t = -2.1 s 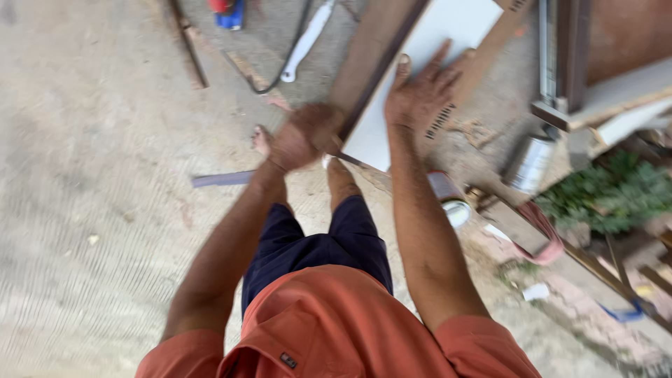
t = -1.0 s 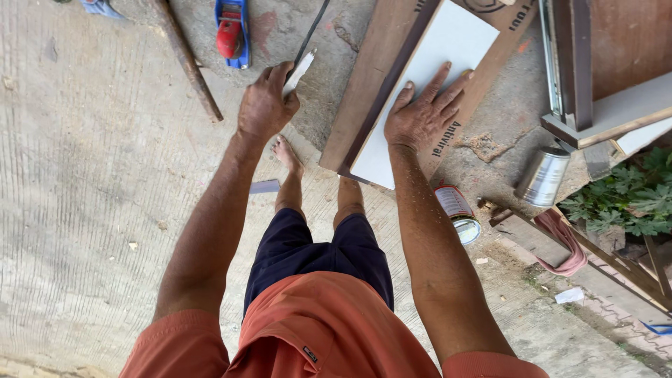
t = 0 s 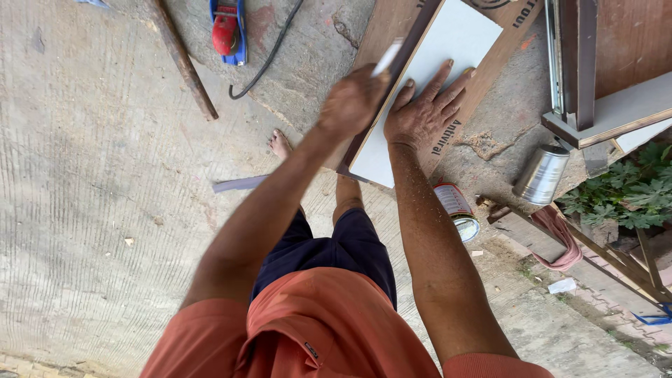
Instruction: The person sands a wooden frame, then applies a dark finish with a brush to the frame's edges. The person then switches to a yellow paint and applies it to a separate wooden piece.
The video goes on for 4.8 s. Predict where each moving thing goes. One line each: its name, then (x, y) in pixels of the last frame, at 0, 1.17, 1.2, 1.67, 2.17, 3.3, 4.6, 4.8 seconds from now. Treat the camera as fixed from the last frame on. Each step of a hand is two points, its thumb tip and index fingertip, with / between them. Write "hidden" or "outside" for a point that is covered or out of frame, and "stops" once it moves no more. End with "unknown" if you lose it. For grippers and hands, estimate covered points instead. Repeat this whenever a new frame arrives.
white-handled cutter knife: (385, 61) (436, 37) (437, 38) (441, 35) (435, 38) (375, 147) (370, 158) (311, 237)
left hand: (378, 73)/(373, 64) (426, 52)/(419, 46) (426, 52)/(420, 46) (428, 51)/(421, 45) (426, 58)/(414, 48) (365, 153)/(359, 148) (354, 173)/(350, 169) (306, 230)/(300, 227)
right hand: (412, 79)/(451, 62) (418, 96)/(461, 79) (418, 97)/(462, 80) (421, 92)/(462, 77) (409, 87)/(458, 73) (429, 76)/(466, 57) stops

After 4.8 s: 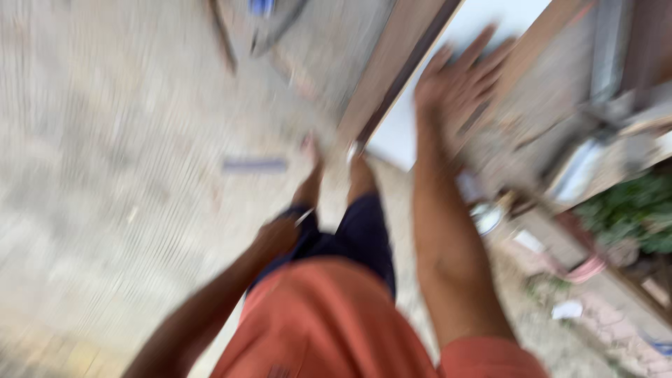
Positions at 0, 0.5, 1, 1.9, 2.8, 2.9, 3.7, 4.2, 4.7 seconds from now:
white-handled cutter knife: (303, 217) outside stops
white rectangular board: (446, 68) (459, 62) (484, 73) (520, 79) stops
wide dark brown laminate strip: (407, 68) (407, 68) (430, 50) (417, 134) (363, 222) (371, 209) (386, 183) (461, 96) (440, 56)
narrow laminate strip with printed back: hidden hidden hidden hidden hidden hidden (352, 137) (332, 134) (437, 165)
left hand: (301, 213)/(295, 209) (371, 32)/(364, 5) (402, 62)/(392, 29) (411, 51)/(411, 41) (339, 190)/(347, 166) (343, 204)/(339, 186) (338, 223)/(337, 214) (327, 189)/(331, 185) (387, 194)/(392, 183)
right hand: (448, 53)/(492, 35) (423, 49)/(500, 14) (437, 37)/outside (453, 52)/(448, 39) (409, 158)/(413, 127) (418, 158)/(423, 125) (374, 217)/(373, 194) (433, 134)/(449, 104) (519, 121)/(572, 70)

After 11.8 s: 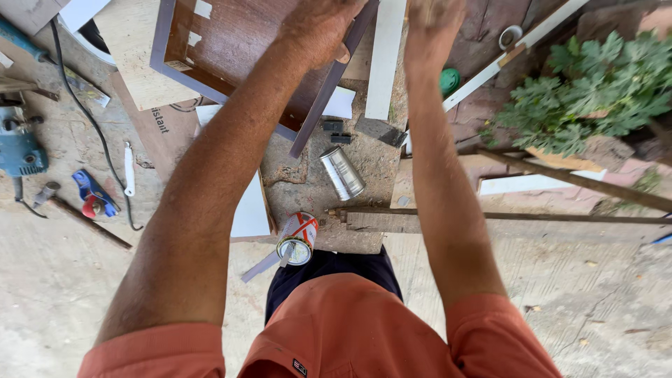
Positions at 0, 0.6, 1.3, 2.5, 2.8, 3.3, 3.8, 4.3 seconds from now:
narrow laminate strip with printed back: (334, 76) (260, 124) (197, 166) (198, 192) stops
round metal can lid: (294, 251) (294, 251) (294, 251) (294, 251) (294, 251) (294, 251) (276, 231) (280, 237)
small flat glue spreader: (288, 254) (288, 254) (288, 254) (305, 210) (296, 207) (282, 202) (266, 197) (287, 188)
left hand: (351, 52)/outside (339, 98)/(343, 79) (261, 210)/(257, 198) (300, 228)/(298, 225) (293, 213)/(290, 209) (263, 210)/(272, 207) (276, 206)/(284, 207) (294, 204)/(296, 206)
right hand: outside (391, 117)/(375, 87) (233, 149)/(223, 132) (320, 232)/(306, 188) (310, 213)/(300, 174) (260, 228)/(241, 192) (308, 218)/(285, 185) (308, 224)/(284, 190)

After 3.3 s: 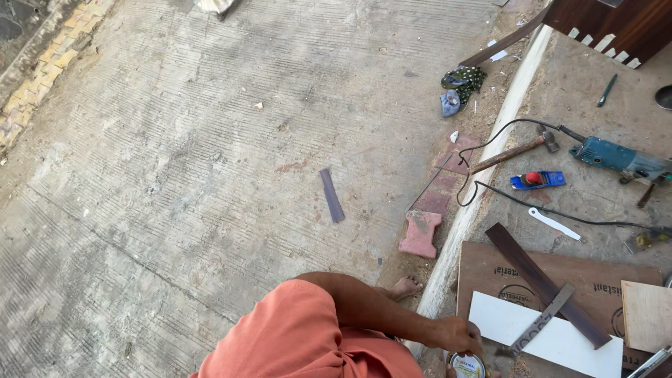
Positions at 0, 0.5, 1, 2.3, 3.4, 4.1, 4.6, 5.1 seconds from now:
narrow laminate strip with printed back: (541, 320) (541, 320) (541, 320) (541, 320) (570, 345) outside outside outside
round metal can lid: (466, 366) (474, 371) (468, 373) outside outside stops
small flat glue spreader: (467, 351) (478, 340) (474, 356) (467, 348) (474, 317) (489, 340) (489, 361) (491, 373)
left hand: (485, 355)/(477, 355) (467, 347)/(460, 349) (455, 355)/(451, 353) (459, 349)/(451, 346) (455, 310)/(457, 307) (477, 326)/(479, 325) (480, 344)/(485, 339) (484, 354)/(489, 348)
right hand: (445, 315)/(487, 317) (446, 372)/(493, 375) (442, 371)/(488, 372) outside (522, 352)/(535, 359) outside outside outside

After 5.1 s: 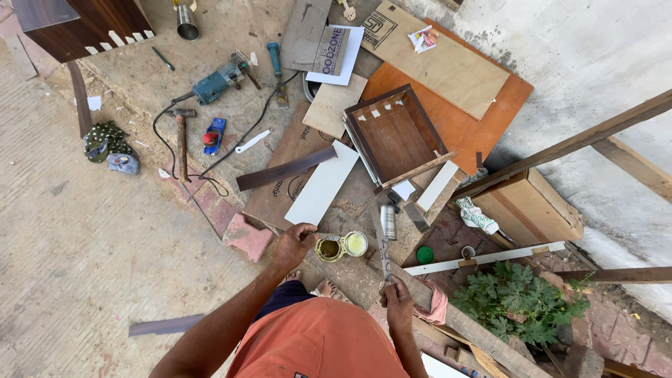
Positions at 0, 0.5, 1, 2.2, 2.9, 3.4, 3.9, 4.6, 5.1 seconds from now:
narrow laminate strip with printed back: (381, 242) (375, 255) (372, 268) (385, 269) (377, 296) (376, 293) (368, 295) (349, 292) (344, 288)
small flat glue spreader: (328, 236) (323, 237) (325, 235) (325, 242) (328, 253) (326, 251) (322, 253) (317, 255) (327, 252)
left hand: (316, 237)/(314, 231) (310, 237)/(310, 233) (311, 233)/(313, 230) (314, 237)/(314, 232) (324, 253)/(324, 248) (324, 248)/(323, 248) (330, 253)/(329, 259) (302, 248)/(306, 246) (314, 249)/(314, 248)
right hand: (388, 285)/(387, 277) (377, 296)/(376, 287) (372, 297)/(372, 287) (382, 313)/(380, 305) (372, 338)/(369, 331) (374, 338)/(372, 329) (368, 339)/(367, 331) (354, 335)/(354, 327) (350, 328)/(348, 320)

